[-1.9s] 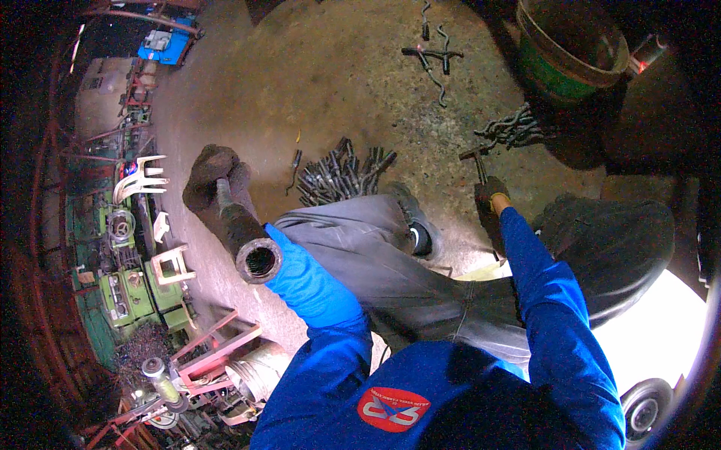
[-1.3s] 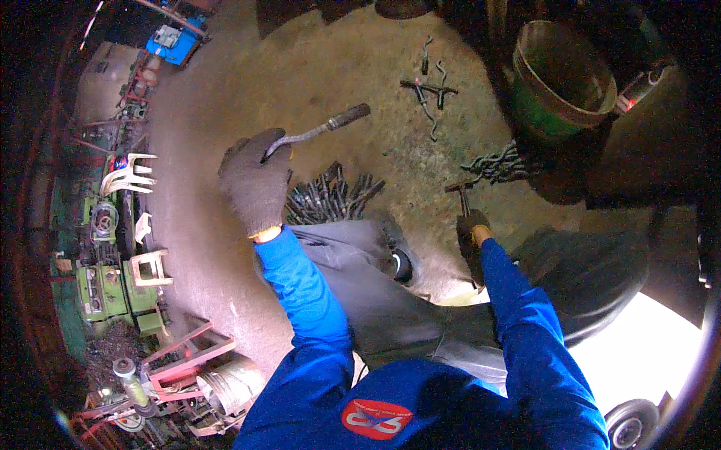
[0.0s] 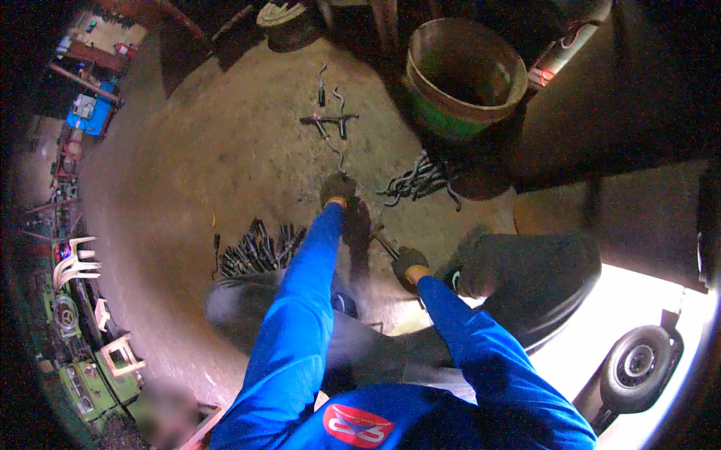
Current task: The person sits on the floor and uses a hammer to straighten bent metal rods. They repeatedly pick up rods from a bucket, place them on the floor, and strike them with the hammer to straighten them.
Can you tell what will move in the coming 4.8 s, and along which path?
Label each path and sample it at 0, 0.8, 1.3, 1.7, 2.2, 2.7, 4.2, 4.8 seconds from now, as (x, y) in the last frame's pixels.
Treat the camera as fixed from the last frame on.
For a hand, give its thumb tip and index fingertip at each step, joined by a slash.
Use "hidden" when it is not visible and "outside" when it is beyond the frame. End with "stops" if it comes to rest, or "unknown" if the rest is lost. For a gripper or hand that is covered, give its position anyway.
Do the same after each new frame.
metal hammer: (383, 242) (391, 250) (407, 242) (383, 236) stops
green plastic bucket: (463, 79) (463, 79) (463, 79) (463, 79) (463, 79) (459, 71) (467, 120) (488, 121)
bent metal rod with sleeve: (327, 119) (325, 112) (354, 119) (361, 141) (489, 56) (556, 67) hidden (481, 133)
left hand: (357, 176)/(351, 178) (358, 121)/(357, 122) (360, 132)/(356, 134) (383, 160)/(384, 157) (480, 146)/(484, 128) (442, 113)/(431, 92) (423, 168)/(412, 156) (446, 160)/(423, 142)
right hand: (395, 261)/(402, 254) (393, 269)/(403, 265) (406, 260)/(415, 258) (399, 163)/(404, 163) (471, 106)/(470, 98) (527, 92)/(525, 86) (482, 147)/(482, 146) (475, 144)/(480, 138)

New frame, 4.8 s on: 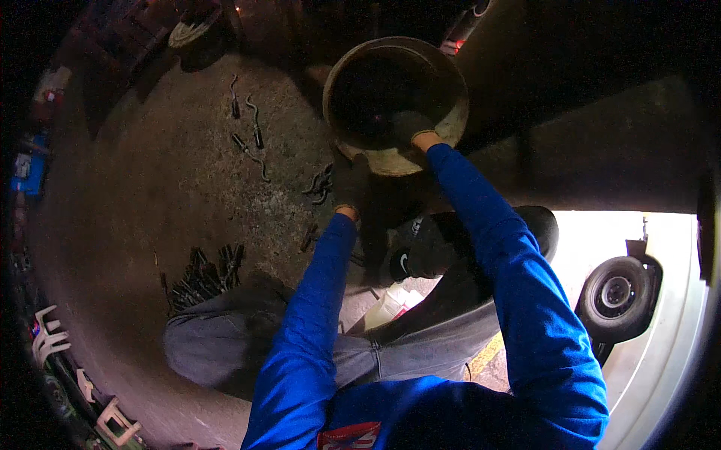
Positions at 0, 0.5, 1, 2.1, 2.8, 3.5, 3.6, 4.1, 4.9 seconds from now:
left hand: (359, 154)/(334, 140) (362, 154)/(340, 142) (363, 157)/(339, 145) (365, 161)/(335, 146) (367, 158)/(339, 145) (367, 159)/(341, 146) (369, 157)/(342, 144) (374, 159)/(351, 147) (364, 156)/(339, 143)
right hand: (389, 129)/(392, 123) (393, 126)/(393, 121) (402, 135)/(404, 130) (406, 135)/(409, 133) (403, 129)/(406, 128) (398, 134)/(405, 128) (399, 135)/(405, 129) (410, 127)/(414, 126) (396, 119)/(396, 120)

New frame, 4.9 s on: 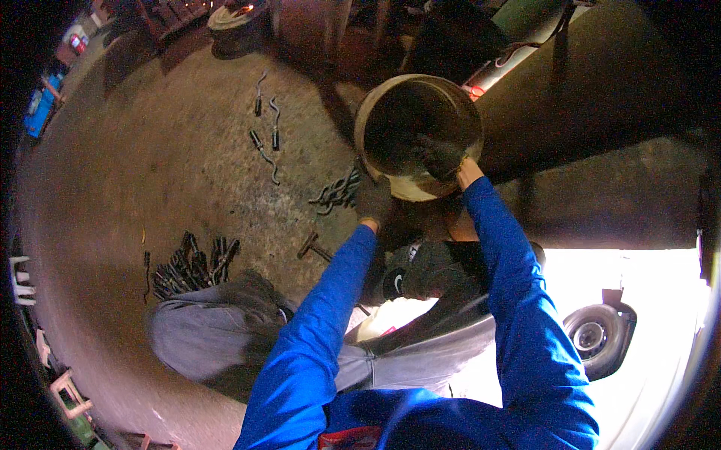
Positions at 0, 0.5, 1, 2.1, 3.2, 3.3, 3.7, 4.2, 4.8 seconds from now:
metal hammer: (318, 250) (318, 250) (318, 250) (330, 252) (276, 225) (274, 224) (273, 236) (271, 223) (271, 231)
green plastic bucket: (418, 137) (422, 107) (388, 76) (412, 122) stops
bent metal rod with sleeve: (419, 152) (442, 106) (428, 76) (266, 242) (257, 232) (257, 233) (256, 226) stops
left hand: (384, 176)/(361, 158) (385, 133)/(365, 127) (367, 91)/(355, 93) (249, 242)/(241, 243) (248, 242)/(243, 237) (248, 241)/(243, 236) (246, 237)/(240, 231) (244, 235)/(240, 231) (235, 235)/(232, 230)
right hand: (419, 147)/(418, 148) (468, 128)/(458, 134) (447, 110)/(436, 106) (296, 260)/(301, 254) (283, 252)/(290, 241) (284, 252)/(289, 242) (278, 250)/(284, 235) stops

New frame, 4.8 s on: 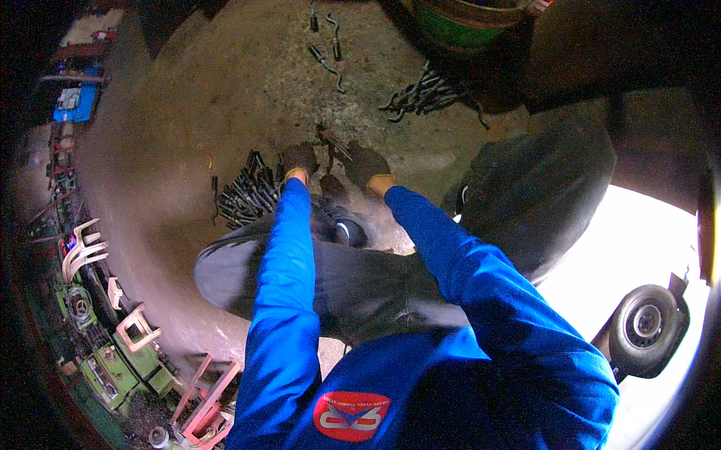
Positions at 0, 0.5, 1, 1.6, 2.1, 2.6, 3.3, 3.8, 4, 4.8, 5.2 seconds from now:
metal hammer: (335, 142) (340, 142) (344, 149) (345, 145) (335, 132) (343, 131) (339, 136) (347, 125) (348, 138) (343, 151) (342, 142)
left hand: (306, 152)/(303, 148) (309, 151)/(305, 145) (317, 155)/(310, 153) (324, 149)/(314, 147) stops
right hand: (343, 164)/(346, 146) (349, 161)/(352, 149) (352, 162)/(355, 146) (352, 159)/(359, 144) (347, 156)/(350, 142) (357, 155)/(354, 141) (342, 161)/(352, 148) (349, 152)/(353, 141) (354, 164)/(355, 155) (354, 167)/(354, 158) (348, 164)/(355, 157)

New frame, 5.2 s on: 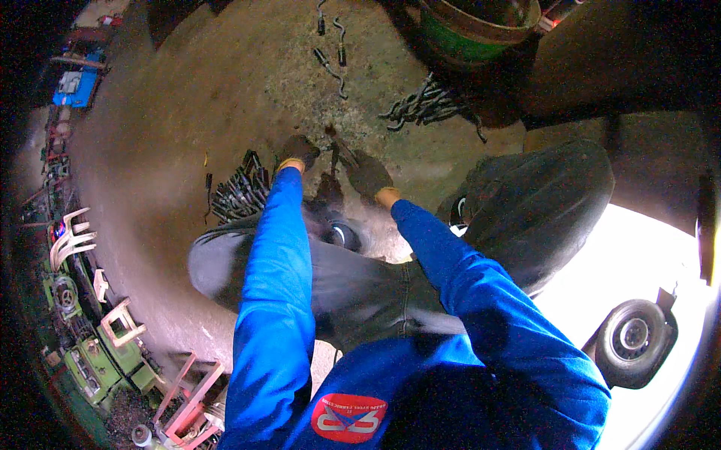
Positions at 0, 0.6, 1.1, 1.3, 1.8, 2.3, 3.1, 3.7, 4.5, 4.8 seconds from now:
metal hammer: (340, 145) (345, 149) (342, 140) (347, 143) (345, 153) (342, 137) (346, 156) (349, 136) (345, 126) (356, 156)
left hand: (316, 152)/(307, 146) (312, 153)/(311, 151) (310, 157)/(310, 155) (313, 153)/(312, 153) (316, 156)/(313, 155) (315, 159)/(312, 154) (319, 165)/(323, 161) (315, 160)/(315, 156) (309, 160)/(306, 160) (308, 158)/(307, 157)
right hand: (345, 168)/(352, 162) (351, 170)/(356, 165) (345, 169)/(347, 163) (349, 171)/(352, 162) (350, 176)/(353, 169) (348, 174)/(352, 167) (354, 179)/(356, 172) (353, 169)/(355, 163) (349, 166)/(353, 158) (358, 179)/(364, 174)

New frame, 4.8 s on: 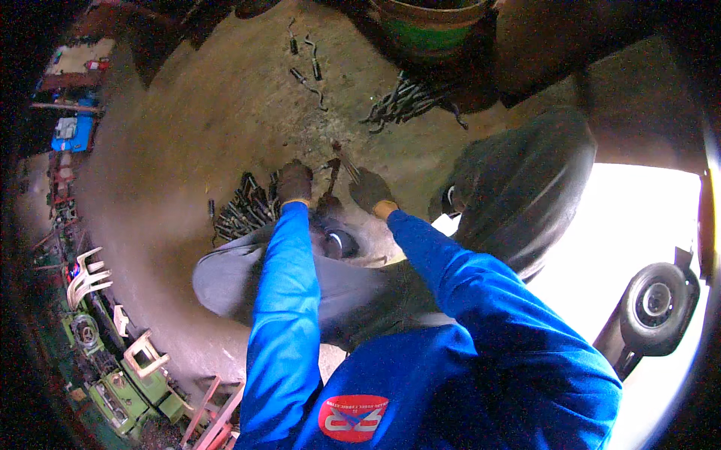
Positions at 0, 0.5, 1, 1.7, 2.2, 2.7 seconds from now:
metal hammer: (345, 162) (343, 154) (360, 157) (366, 165) (370, 170) (381, 179)
bent metal rod with sleeve: (324, 166) (326, 166) (325, 154) (398, 84) hidden hidden
left hand: (301, 171)/(300, 170) (307, 170)/(304, 166) (305, 167)/(306, 165) (393, 102)/(391, 95) (333, 120)/(322, 121) (328, 114)/(322, 116)
right hand: (349, 184)/(355, 179) (349, 180)/(355, 178) (363, 183)/(369, 178) (369, 188)/(375, 190) (372, 191)/(378, 192) (385, 200)/(391, 201)

